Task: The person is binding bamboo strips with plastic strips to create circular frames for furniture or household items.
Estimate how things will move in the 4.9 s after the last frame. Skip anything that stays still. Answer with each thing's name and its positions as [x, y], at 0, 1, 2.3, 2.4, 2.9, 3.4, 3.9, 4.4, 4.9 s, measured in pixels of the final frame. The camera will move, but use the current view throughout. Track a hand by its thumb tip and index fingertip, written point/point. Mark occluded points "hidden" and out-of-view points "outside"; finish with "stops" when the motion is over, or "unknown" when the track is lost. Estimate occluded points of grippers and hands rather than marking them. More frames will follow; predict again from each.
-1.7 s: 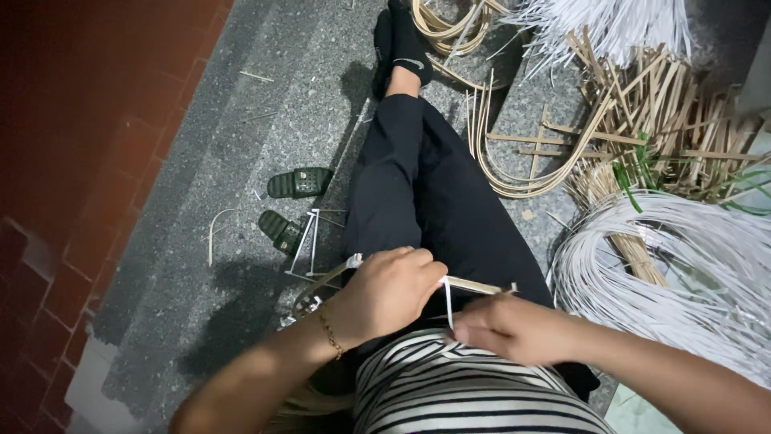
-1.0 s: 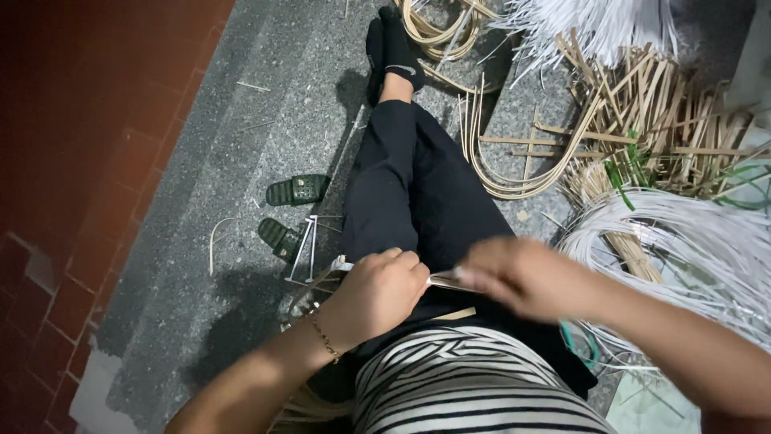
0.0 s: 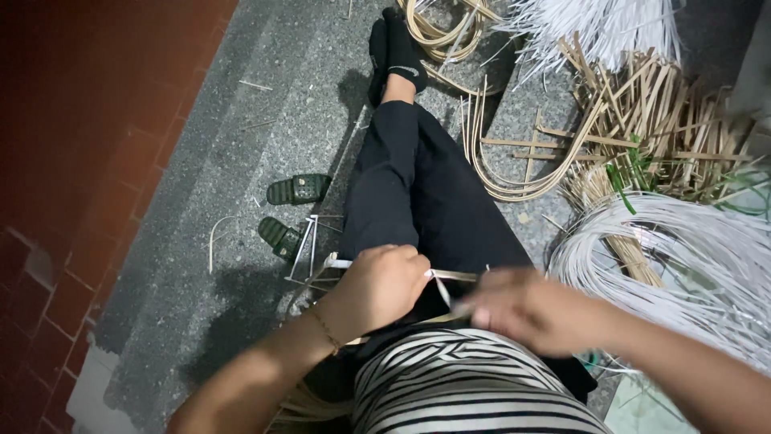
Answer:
U-shaped bamboo frame with crossbar: [448, 275] [463, 309] [454, 313] [451, 318] [348, 264] [349, 268] [347, 271] [344, 274] [340, 264]
white plastic strip: [441, 291] [451, 292] [454, 299] [464, 305] [450, 303] [453, 299] [447, 304] [455, 289] [449, 296]
left hand: [431, 281]/[422, 280] [445, 311]/[439, 305] [448, 322]/[444, 309] [448, 327]/[441, 316] [444, 289]/[433, 288] [450, 300]/[444, 295] [453, 321]/[447, 309] [439, 298]/[431, 297] [445, 289]/[441, 286]
right hand: [472, 305]/[466, 305] [472, 306]/[468, 303] [461, 297]/[456, 301] [461, 294]/[454, 302] [469, 337]/[467, 348] [458, 314]/[460, 322] [470, 309]/[456, 308] [480, 300]/[479, 311] [469, 328]/[466, 327]

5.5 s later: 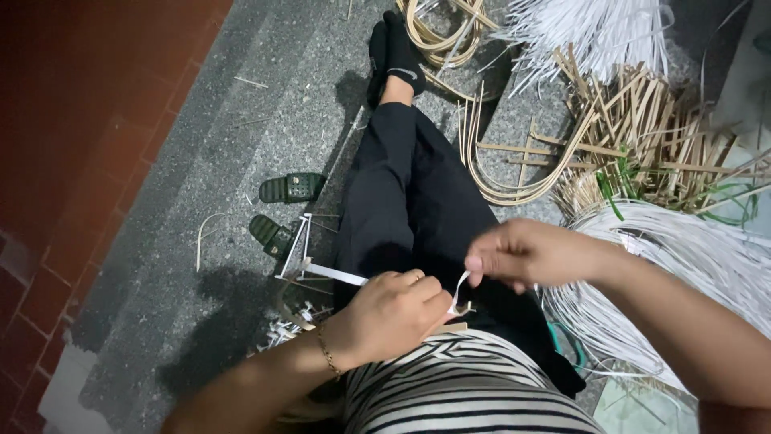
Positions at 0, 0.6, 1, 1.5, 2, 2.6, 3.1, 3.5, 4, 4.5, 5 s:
U-shaped bamboo frame with crossbar: [342, 276] [334, 269] [336, 262] [335, 334] [349, 328] [361, 347] [409, 317] [339, 317] [316, 286] stops
white plastic strip: [459, 287] [452, 284] [456, 264] [415, 248] [365, 174] [349, 219] [358, 244] [382, 209] [449, 204] [405, 260] [453, 297]
left hand: [454, 324]/[434, 315] [438, 294]/[428, 292] [446, 291]/[432, 287] [439, 262]/[434, 251] [419, 231]/[425, 221] [425, 241]/[431, 226] [427, 249]/[430, 238] [403, 265]/[409, 276] [453, 251]/[447, 245] [436, 259]/[436, 256] [441, 257]/[443, 247]
right hand: [475, 265]/[480, 285] [474, 302]/[473, 311] [471, 258]/[467, 268] [455, 250]/[438, 230] [433, 281]/[424, 262] [429, 267]/[417, 242] [433, 265]/[426, 254] [423, 291]/[422, 308] [442, 224]/[454, 227] [441, 275]/[438, 259] [466, 309]/[452, 292]

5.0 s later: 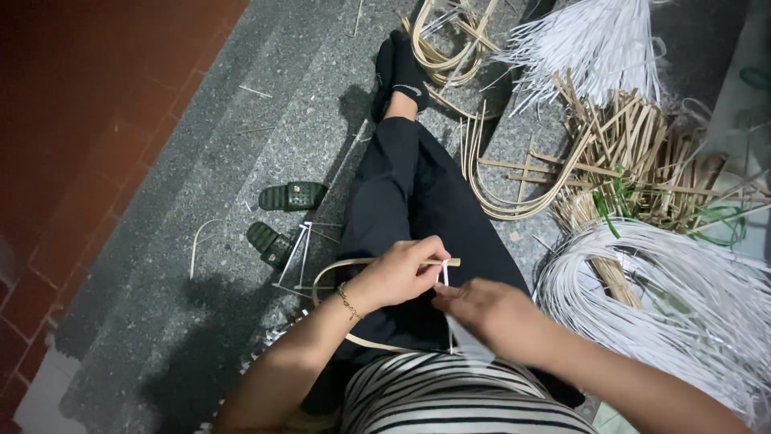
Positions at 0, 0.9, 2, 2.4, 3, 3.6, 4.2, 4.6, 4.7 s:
white plastic strip: [452, 307] [485, 312] [462, 233] [467, 296] [462, 261] [460, 278] [460, 267] [446, 267] [444, 272]
left hand: [440, 268]/[442, 258] [459, 266]/[462, 261] [466, 281]/[464, 276] [458, 272]/[456, 267] [453, 283]/[448, 278] [451, 272]/[453, 267] [461, 275]/[447, 271] [437, 262]/[443, 255] [435, 263]/[446, 254]
right hand: [464, 320]/[451, 302] [484, 303]/[477, 293] [457, 244]/[465, 259] [480, 311]/[467, 295] [488, 237]/[462, 245] [475, 279]/[474, 271] [465, 268]/[454, 262] [459, 253]/[451, 241] [457, 265]/[442, 250]

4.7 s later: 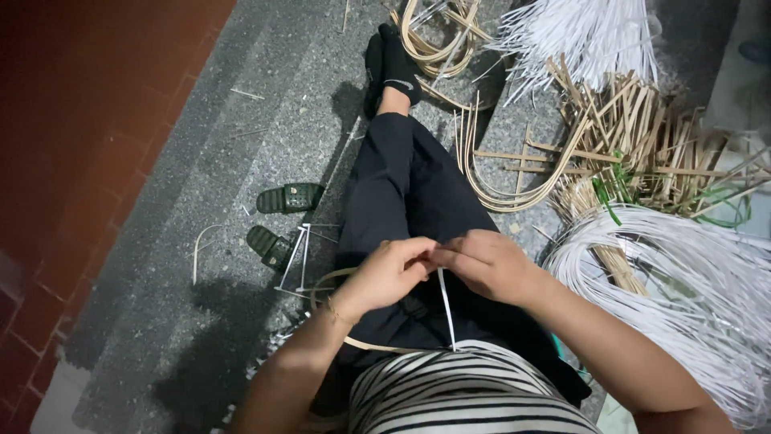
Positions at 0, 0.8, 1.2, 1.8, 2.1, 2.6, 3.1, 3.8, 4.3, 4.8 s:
U-shaped bamboo frame with crossbar: [316, 297] [308, 317] [307, 310] [378, 355] [405, 341] [390, 267] [405, 242] [406, 198] [452, 256] [453, 271]
white plastic strip: [440, 271] [447, 262] [437, 265] [431, 282] [432, 261] [399, 213] [400, 222] [499, 253] [456, 183] [435, 183]
teal-handled scissors: [561, 344] [561, 344] [561, 344] [561, 344] [561, 344] [550, 329] [608, 337] [568, 342] [588, 350] hidden
left hand: [430, 263]/[441, 253] [437, 260]/[447, 252] [426, 248]/[436, 243] [416, 271]/[423, 270] [428, 246]/[425, 242] [384, 210]/[384, 198] [398, 233]/[393, 214] [489, 291]/[480, 286] [399, 186]/[401, 167] [379, 209]/[387, 190]
right hand: [453, 264]/[437, 250] [444, 271]/[447, 277] [448, 293]/[450, 289] [445, 306]/[445, 308] [579, 285]/[569, 283] [554, 345]/[549, 318] [599, 355]/[612, 325] [558, 377]/[558, 332] [580, 348]/[589, 324] [530, 244]/[509, 264]

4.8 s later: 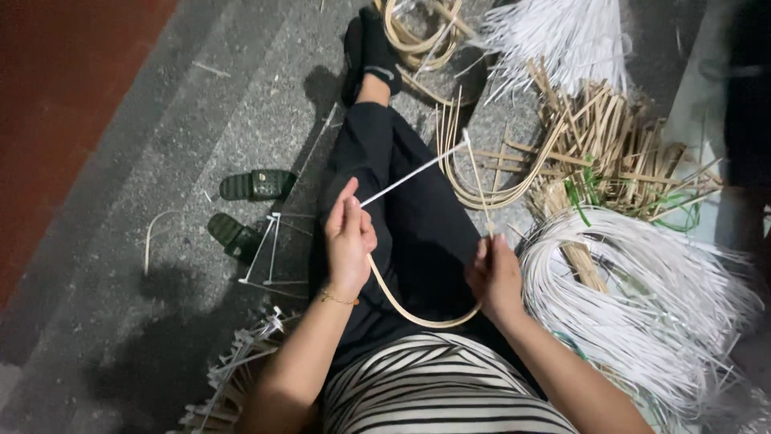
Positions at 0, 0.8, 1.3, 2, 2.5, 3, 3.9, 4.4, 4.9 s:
U-shaped bamboo frame with crossbar: [428, 265] [279, 242] hidden hidden hidden hidden hidden hidden hidden
white plastic strip: [412, 175] [238, 227] hidden hidden hidden hidden hidden hidden hidden
curved bamboo strip: hidden [498, 215] [387, 278] [328, 260] [328, 260] [346, 309] [305, 262] [306, 257] [304, 273]
short bamboo stick: hidden hidden hidden hidden hidden [581, 192] [474, 243] [443, 270] [431, 270]
left hand: [354, 201]/[361, 181] [253, 265]/[233, 262] [339, 204]/[334, 198] [376, 244]/[382, 233] [368, 234]/[372, 225] [369, 217]/[373, 202] [405, 231]/[410, 214] [413, 227]/[418, 210] [426, 231]/[430, 226]
right hand: [502, 239]/[481, 258] [516, 209]/[513, 206] [423, 301]/[406, 289] [575, 168]/[574, 163] [566, 180]/[558, 167] [571, 198]/[561, 194] [458, 258]/[454, 261] [432, 282]/[435, 289] [419, 289]/[426, 293]

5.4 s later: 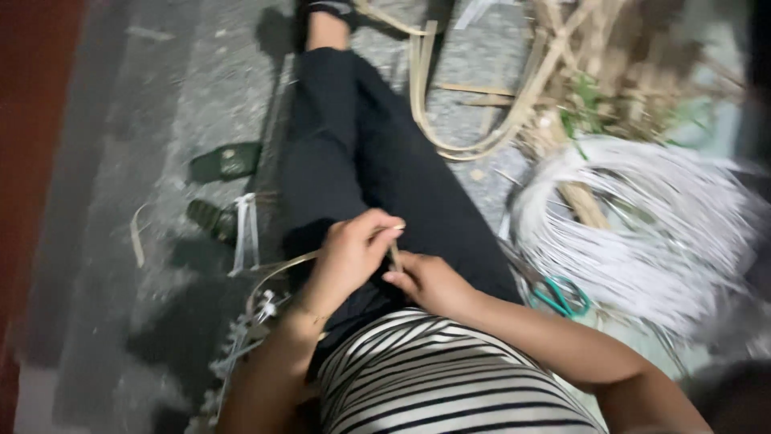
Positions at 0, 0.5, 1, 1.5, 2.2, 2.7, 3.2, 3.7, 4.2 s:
curved bamboo strip: [255, 293] [277, 279] [265, 279] [244, 292] [247, 288] [247, 286] [249, 281] [248, 281] [242, 275]
white plastic strip: hidden hidden hidden [487, 243] [407, 206] [405, 210] [421, 218] stops
left hand: [398, 230]/[397, 222] [400, 229]/[395, 219] [403, 225]/[399, 214] [390, 224]/[386, 219] [395, 221]/[389, 216] [392, 215]/[388, 207] [403, 219]/[399, 217] [404, 222]/[403, 220] [400, 213]/[405, 202]
right hand: [389, 276]/[389, 266] [446, 247]/[447, 241] [523, 237]/[532, 236] [542, 49]/[528, 54] [648, 28]/[630, 8] unknown

